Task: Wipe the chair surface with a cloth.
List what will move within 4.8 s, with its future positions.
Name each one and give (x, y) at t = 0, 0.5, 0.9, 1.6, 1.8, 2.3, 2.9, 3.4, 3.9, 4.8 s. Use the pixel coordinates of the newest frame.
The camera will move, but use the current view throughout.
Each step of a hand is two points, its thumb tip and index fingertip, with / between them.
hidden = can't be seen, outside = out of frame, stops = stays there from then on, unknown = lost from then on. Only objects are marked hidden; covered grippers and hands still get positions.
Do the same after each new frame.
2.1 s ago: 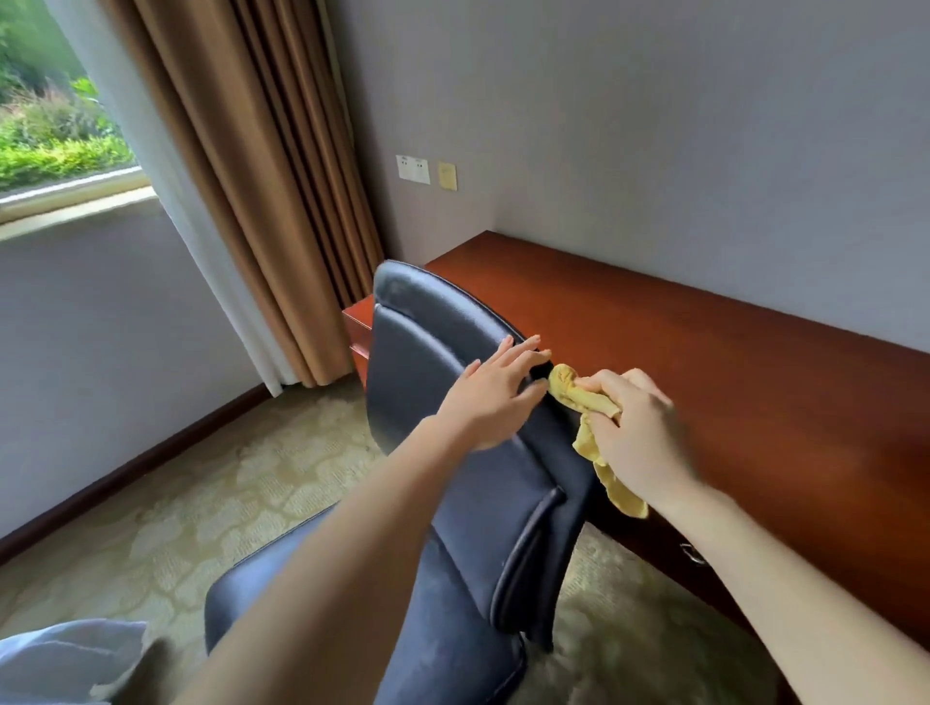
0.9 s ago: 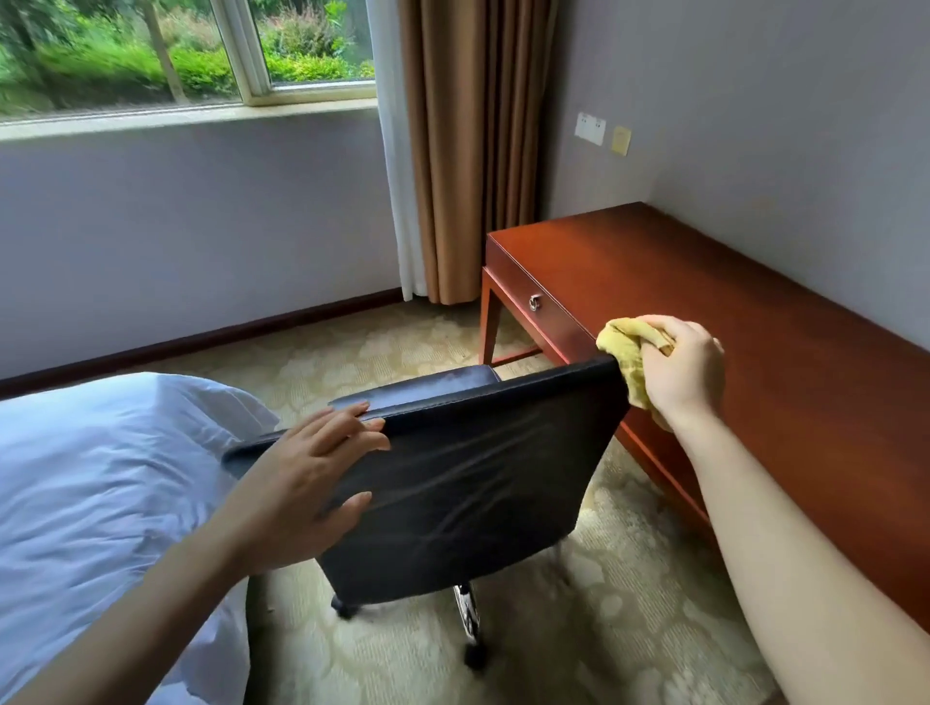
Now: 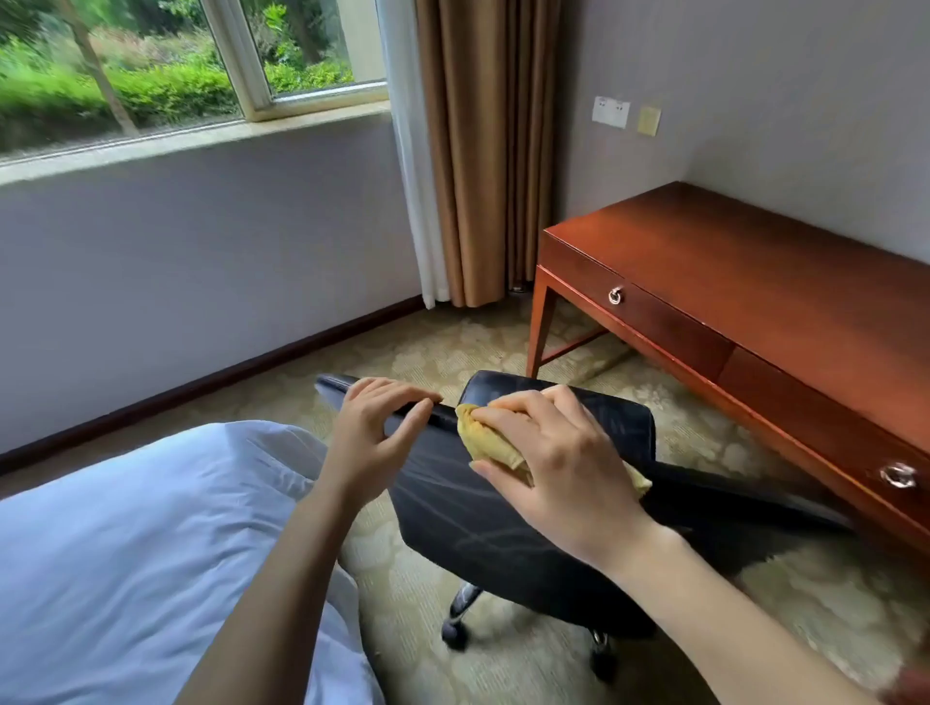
yellow cloth: (494, 442) (384, 377) (365, 430) (353, 548) (361, 528) (372, 515) (391, 525) (403, 540) (385, 548) (384, 397)
black office chair: (538, 523) (439, 459) (418, 505) (417, 488) stops
left hand: (429, 394)/(446, 397) (361, 333)/(378, 349) (355, 354)/(369, 325) (309, 529)/(356, 509) (357, 516)/(361, 495) (351, 456)/(348, 464) (359, 533)/(362, 531) (381, 548)/(388, 485) (396, 528)/(390, 537) (379, 502)/(387, 487)
right hand: (482, 463)/(480, 418) (359, 371)/(362, 344) (376, 437)/(351, 415) (375, 512)/(385, 499) (374, 502)/(374, 490) (415, 530)/(413, 529) (429, 524)/(433, 513) (429, 532)/(433, 522) (390, 539)/(396, 532) (382, 409)/(375, 400)

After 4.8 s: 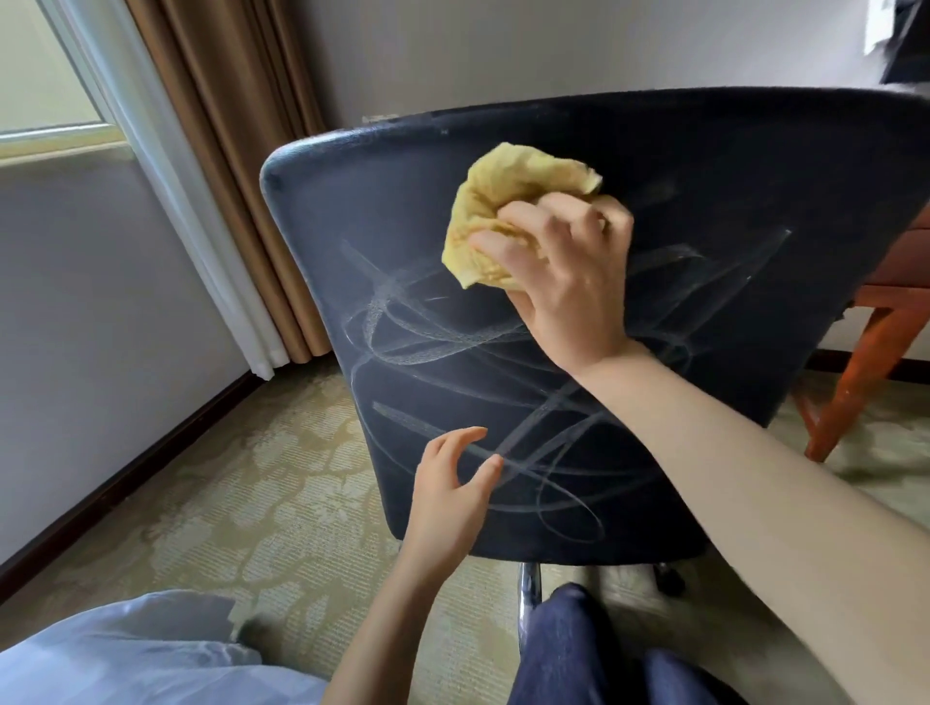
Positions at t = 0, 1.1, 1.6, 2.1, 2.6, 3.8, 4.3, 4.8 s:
yellow cloth: (509, 206) (534, 206) (606, 230) (776, 209) (538, 209) (566, 271) (608, 288) (644, 212)
left hand: (498, 451)/(496, 424) (509, 353)/(468, 255) (490, 350)/(453, 255) (512, 246)/(501, 89) (438, 259)/(476, 88) (441, 263)/(440, 95) (441, 265)/(423, 99) (438, 271)/(430, 102)
right hand: (507, 232)/(485, 232) (528, 222)/(521, 245) (610, 230)/(587, 243) (754, 205)/(777, 186) (534, 213)/(508, 208) (564, 278)/(548, 287) (632, 297)/(596, 315) (666, 240)/(625, 238)

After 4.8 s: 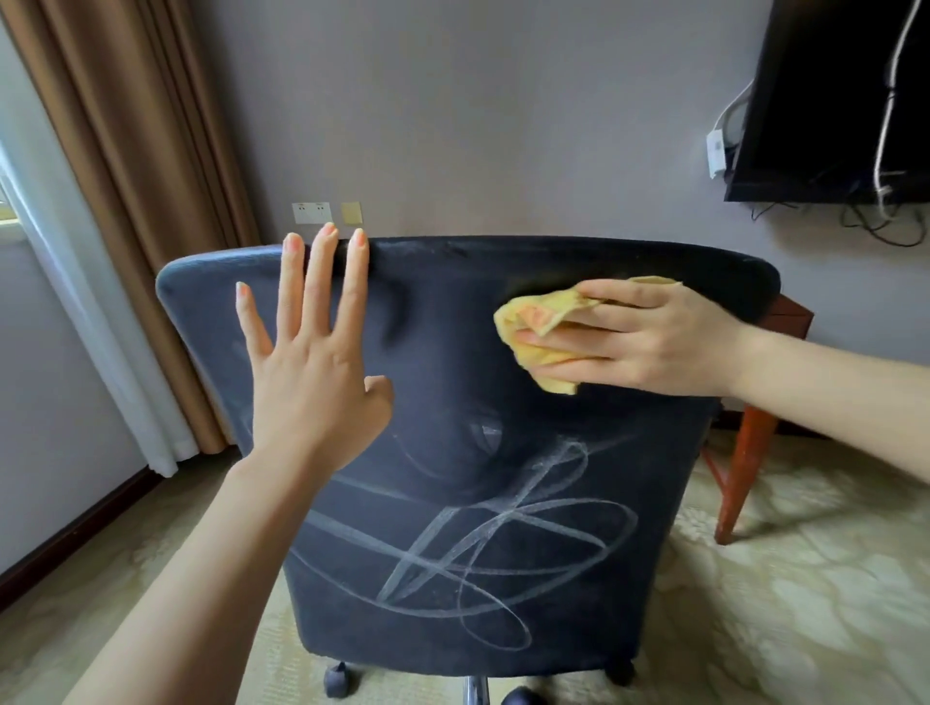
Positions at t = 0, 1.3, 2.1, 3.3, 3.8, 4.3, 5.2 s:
yellow cloth: (555, 329) (533, 298) (656, 397) (641, 348) (382, 259) (234, 273) (254, 304)
left hand: (364, 383)/(353, 235) (451, 468)/(434, 364) (446, 471)/(429, 364) (456, 465)/(436, 365) (438, 452)/(419, 362) (324, 482)/(322, 384) (276, 549)/(205, 486)
right hand: (576, 353)/(541, 350) (557, 311)/(513, 324) (686, 399)/(645, 413) (672, 357)/(618, 358) (403, 268)/(346, 256) (242, 293)/(201, 264) (273, 320)/(231, 316)

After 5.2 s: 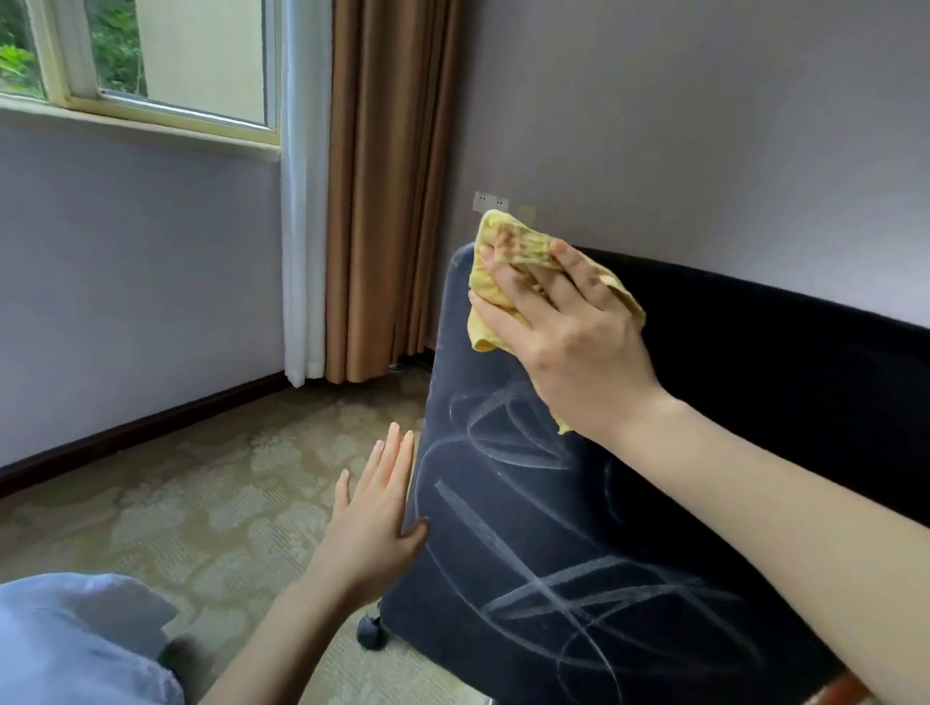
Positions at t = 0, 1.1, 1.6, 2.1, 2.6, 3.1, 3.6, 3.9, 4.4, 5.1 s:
yellow cloth: (523, 283) (518, 309) (454, 426) (595, 460) (548, 295) (435, 364) (528, 500) (672, 484) (529, 274) (467, 483)
left hand: (429, 503)/(401, 422) (439, 458)/(433, 355) (419, 466)/(413, 370) (446, 476)/(437, 376) (445, 488)/(443, 386) (427, 495)/(435, 398) (511, 499)/(480, 394) (533, 501)/(490, 393) (517, 503)/(494, 394) (437, 528)/(444, 424)
right hand: (538, 304)/(495, 287) (534, 322)/(496, 310) (468, 455)/(445, 431) (629, 468)/(587, 467) (564, 305)/(521, 301) (437, 395)/(425, 387) (553, 511)/(532, 517) (719, 501)/(675, 497) (542, 291)/(507, 297) (484, 519)/(464, 490)

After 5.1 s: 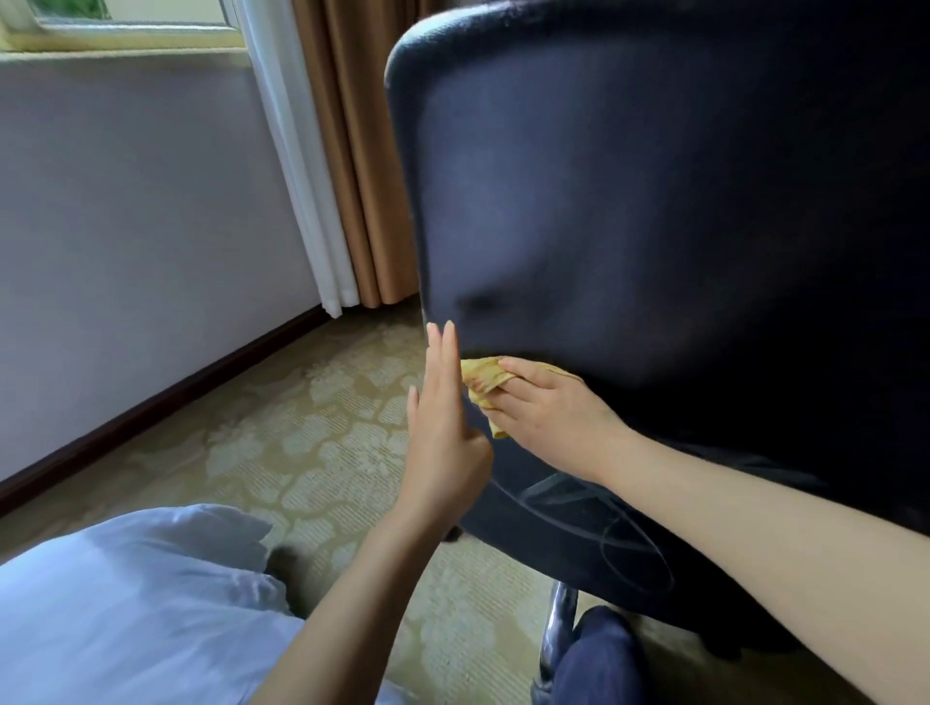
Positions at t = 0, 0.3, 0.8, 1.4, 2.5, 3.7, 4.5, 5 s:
yellow cloth: (494, 385) (604, 428) (616, 224) (545, 368) (670, 290) (915, 298) (744, 567) outside
left hand: (459, 438)/(449, 322) (513, 410)/(498, 282) (495, 408)/(500, 276) (467, 361)/(460, 254) (565, 439)/(539, 323) (601, 460)/(576, 340) (576, 450)/(561, 332) (615, 486)/(624, 361)
right hand: (517, 422)/(491, 394) (630, 445)/(613, 441) (627, 238)/(585, 249) (555, 387)/(532, 368) (693, 326)/(631, 317) outside/(847, 305) (784, 580)/(730, 556) outside/(921, 472)

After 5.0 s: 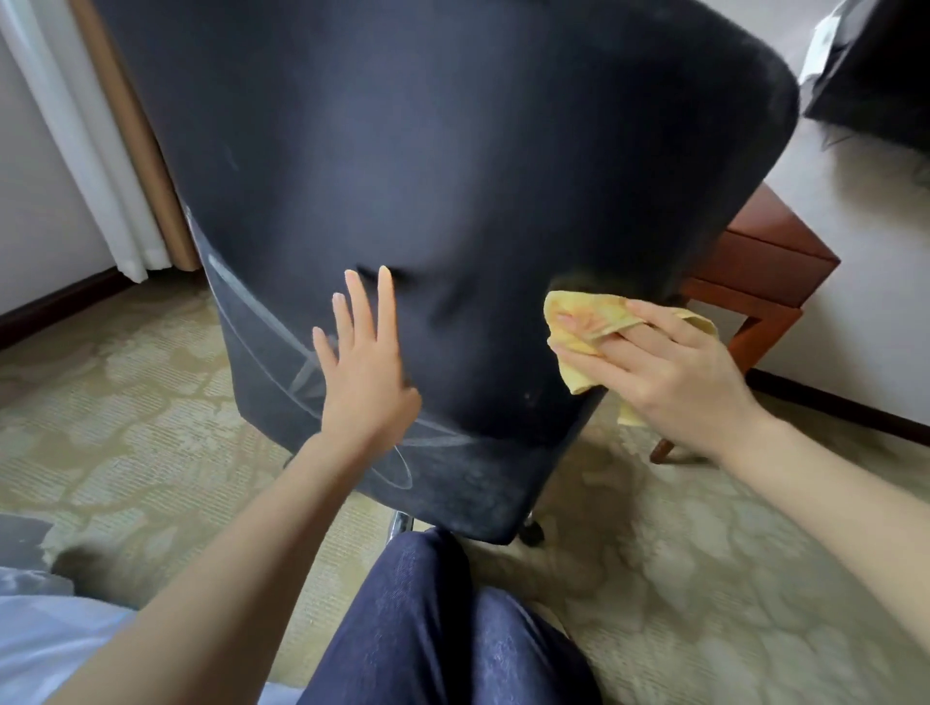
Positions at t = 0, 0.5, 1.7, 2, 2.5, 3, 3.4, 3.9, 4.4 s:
yellow cloth: (593, 334) (536, 366) (446, 541) (423, 550) (421, 560) (460, 538) (399, 499) (421, 541) (409, 526)
left hand: (383, 381)/(378, 267) (377, 396)/(427, 315) (481, 534)/(469, 481) (414, 525)/(410, 501) (416, 549)/(407, 510) (426, 523)/(424, 519) (383, 461)/(378, 443) (416, 486)/(416, 474) (403, 484)/(407, 465)
right hand: (615, 342)/(569, 333) (560, 370)/(514, 351) (491, 475)/(450, 465) (497, 492)/(470, 461) (468, 531)/(456, 517) (490, 488)/(472, 476) (460, 563)/(465, 515) (411, 525)/(452, 500) (389, 515)/(434, 496)

